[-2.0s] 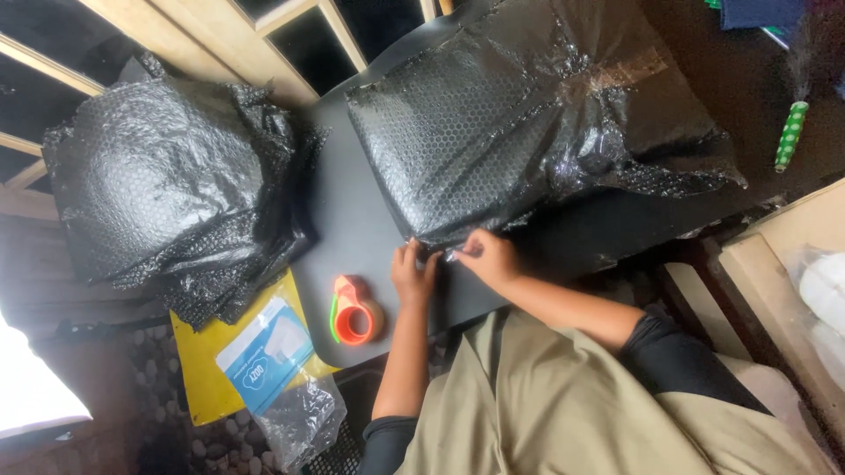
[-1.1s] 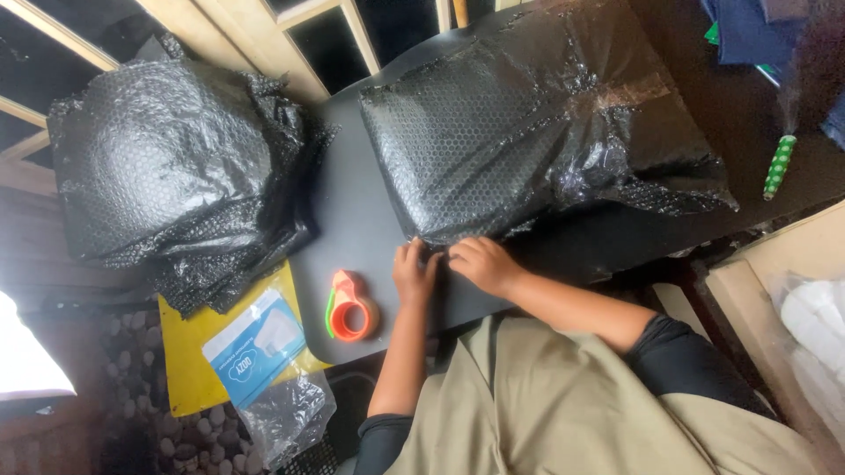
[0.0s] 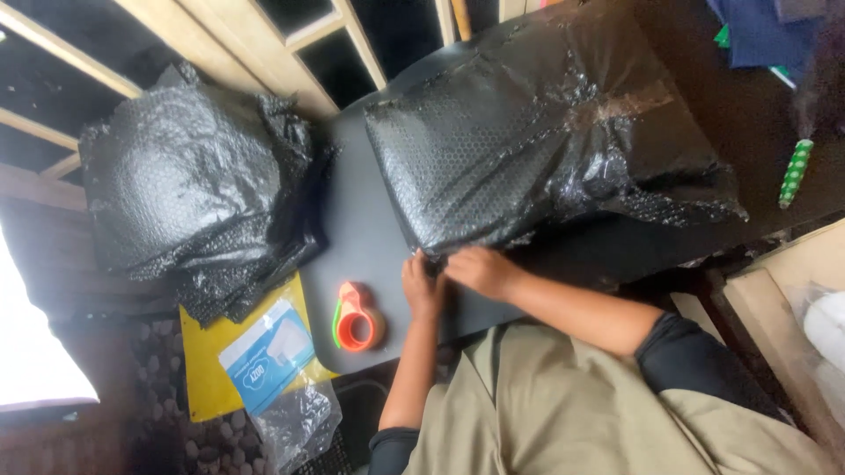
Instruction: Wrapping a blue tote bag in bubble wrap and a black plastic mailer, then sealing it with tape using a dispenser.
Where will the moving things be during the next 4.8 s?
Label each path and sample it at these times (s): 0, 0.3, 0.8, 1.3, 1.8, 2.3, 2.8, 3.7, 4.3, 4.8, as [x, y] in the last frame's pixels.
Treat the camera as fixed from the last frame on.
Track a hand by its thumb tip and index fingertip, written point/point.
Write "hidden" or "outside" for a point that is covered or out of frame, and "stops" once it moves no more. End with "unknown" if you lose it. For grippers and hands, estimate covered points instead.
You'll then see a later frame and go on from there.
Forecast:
black bubble-wrapped package: [535, 135] [537, 131] [531, 127] [542, 130] [553, 120] [537, 122] [550, 115] [551, 129] [541, 135] [538, 135]
left hand: [448, 274]/[422, 252] [447, 271]/[422, 249] [461, 264]/[422, 254] [666, 209]/[699, 184] [668, 215]/[668, 199] [643, 180]/[643, 172] [646, 184]/[650, 174] [641, 168]/[659, 160] [637, 177]/[655, 162] [636, 177]/[653, 163]
right hand: [446, 271]/[445, 271] [452, 254]/[450, 253] [647, 197]/[645, 185] [711, 186]/[717, 185] [700, 177]/[687, 164] [671, 179]/[668, 164] [669, 164]/[680, 150] [622, 286]/[620, 280] [613, 290]/[619, 286] [594, 318]/[597, 318]

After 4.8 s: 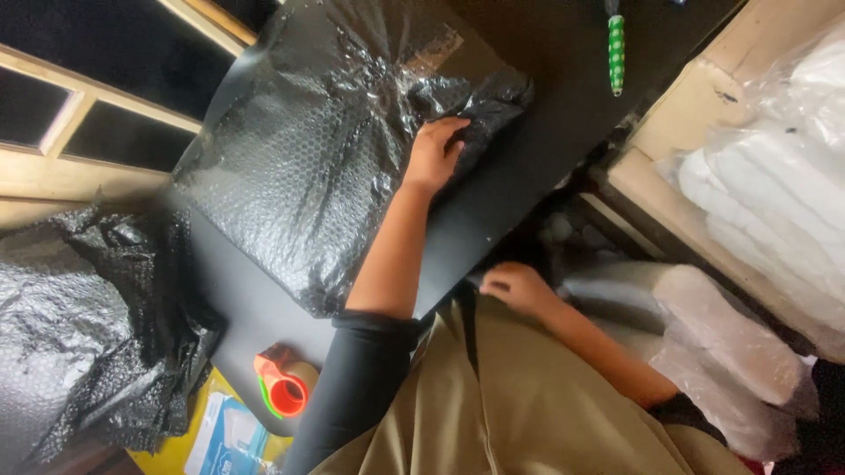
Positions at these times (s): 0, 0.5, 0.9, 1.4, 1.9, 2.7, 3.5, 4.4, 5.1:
feather duster with green handle: [614, 20] [614, 20] [614, 20] [614, 20] [614, 20] [334, 166] [265, 126] [371, 163] [404, 54]
left hand: [459, 143]/[466, 124] [459, 147]/[451, 122] [462, 149]/[450, 127] [474, 159]/[473, 145] [364, 315]/[360, 309] [385, 275]/[301, 267] [377, 272]/[304, 266] [375, 279]/[302, 270] [381, 286]/[311, 265]
right hand: [481, 291]/[484, 290] [475, 124]/[477, 117] [473, 117]/[486, 100] [474, 119]/[457, 103] [480, 109]/[465, 93] [472, 139]/[447, 122] [383, 121]/[369, 109] [484, 142]/[471, 128] [488, 118]/[483, 99]

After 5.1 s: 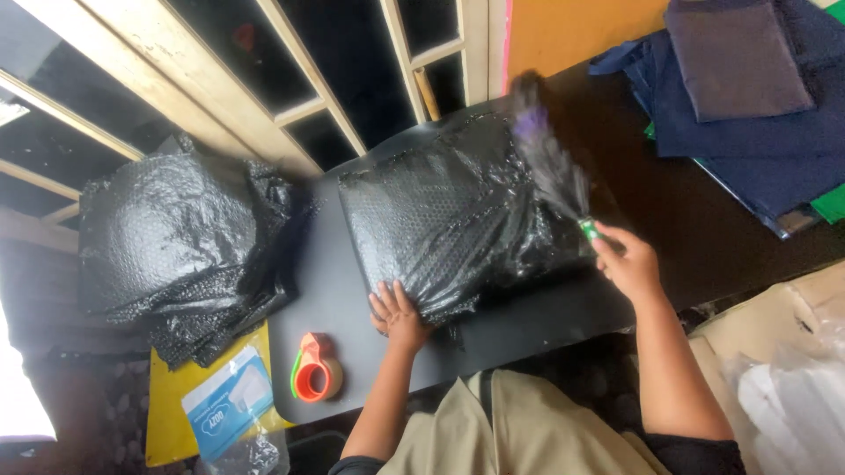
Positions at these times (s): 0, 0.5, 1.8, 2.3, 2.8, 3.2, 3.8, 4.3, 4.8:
black bubble-wrapped package: [469, 214] [469, 214] [469, 214] [469, 214] [495, 217] [503, 212] [470, 196] [472, 211] [472, 211]
feather duster with green handle: [557, 172] [575, 149] [534, 203] [654, 167] [657, 165] [657, 165] [657, 165] [646, 162] [442, 216]
left hand: [436, 330]/[394, 282] [439, 312]/[392, 281] [433, 302]/[393, 281] [382, 309]/[356, 303] [330, 338]/[328, 322] [307, 295]/[276, 277] [367, 289]/[351, 305] [402, 288]/[374, 270] [416, 294]/[395, 272]
right hand: [595, 241]/[596, 226] [615, 220]/[616, 205] [634, 250]/[623, 234] [668, 240]/[670, 233] [689, 210]/[670, 197] [706, 167]/[677, 116] [596, 202]/[607, 199] [658, 220]/[660, 213] [528, 217]/[521, 210]

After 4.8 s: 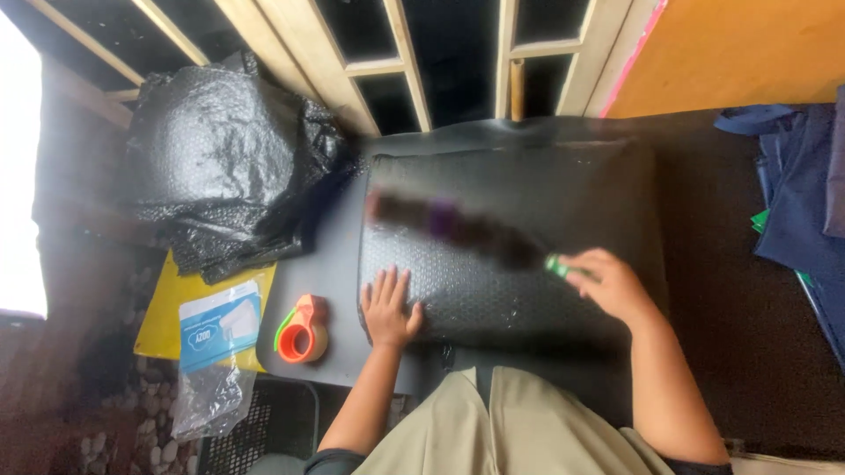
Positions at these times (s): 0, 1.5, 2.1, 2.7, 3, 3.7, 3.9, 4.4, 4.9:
feather duster with green handle: [478, 235] [533, 262] [569, 213] [634, 208] [547, 311] [580, 281] [680, 228] [669, 242] [687, 245]
left hand: [421, 304]/[408, 273] [415, 302]/[405, 273] [415, 301]/[405, 272] [415, 301]/[404, 272] [414, 302]/[403, 272] [414, 301]/[404, 273] [415, 301]/[405, 273] [415, 300]/[404, 270] [405, 286]/[397, 274]
right hand: [570, 274]/[565, 262] [641, 305]/[633, 290] [641, 294]/[644, 279] [668, 293]/[677, 280] [676, 356]/[667, 338] [682, 348]/[678, 334] [707, 326]/[714, 318] [696, 348]/[702, 343] [703, 355]/[715, 350]

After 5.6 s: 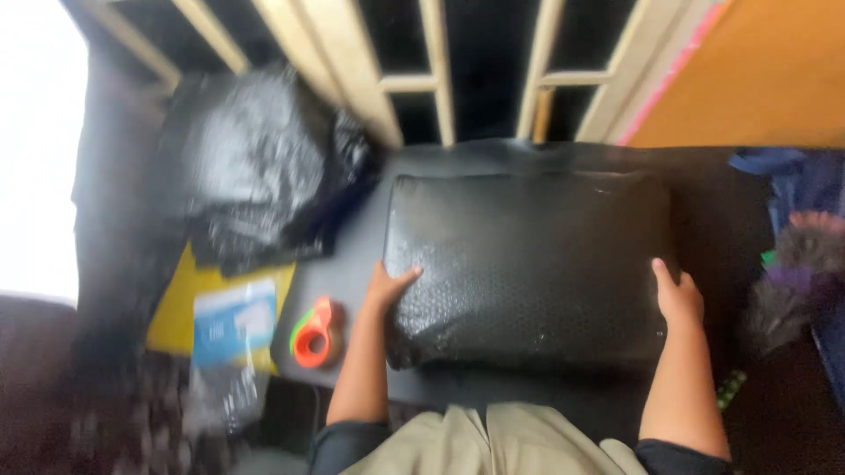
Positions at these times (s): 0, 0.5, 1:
black bubble-wrapped package: [531, 270] [541, 309] [440, 421]
left hand: [420, 271]/[385, 261] [435, 414]/[390, 408] outside
right hand: [658, 260]/[670, 276] [644, 254]/[655, 258] [508, 323]/[512, 317]

